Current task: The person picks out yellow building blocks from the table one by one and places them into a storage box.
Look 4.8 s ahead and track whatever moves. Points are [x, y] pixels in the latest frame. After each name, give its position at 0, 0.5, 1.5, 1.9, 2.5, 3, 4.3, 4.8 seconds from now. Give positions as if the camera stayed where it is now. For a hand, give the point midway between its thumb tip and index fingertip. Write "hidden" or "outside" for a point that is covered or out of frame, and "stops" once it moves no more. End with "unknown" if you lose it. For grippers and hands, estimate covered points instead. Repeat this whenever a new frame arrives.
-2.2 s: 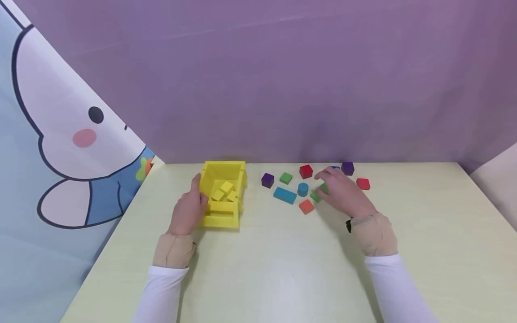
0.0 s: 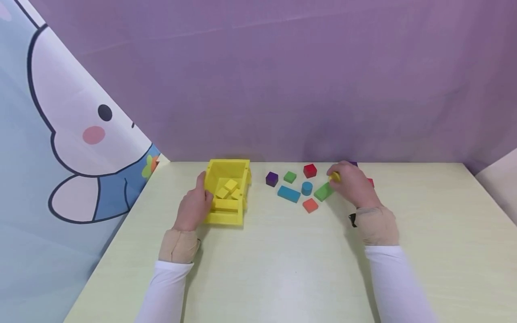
small yellow building block: [335, 177] [317, 173] [283, 173] [269, 173] [242, 175] [228, 183] hidden hidden
right hand: [329, 179] [310, 178] [275, 176] [262, 176] [235, 179] [221, 187] [221, 196] [221, 193]

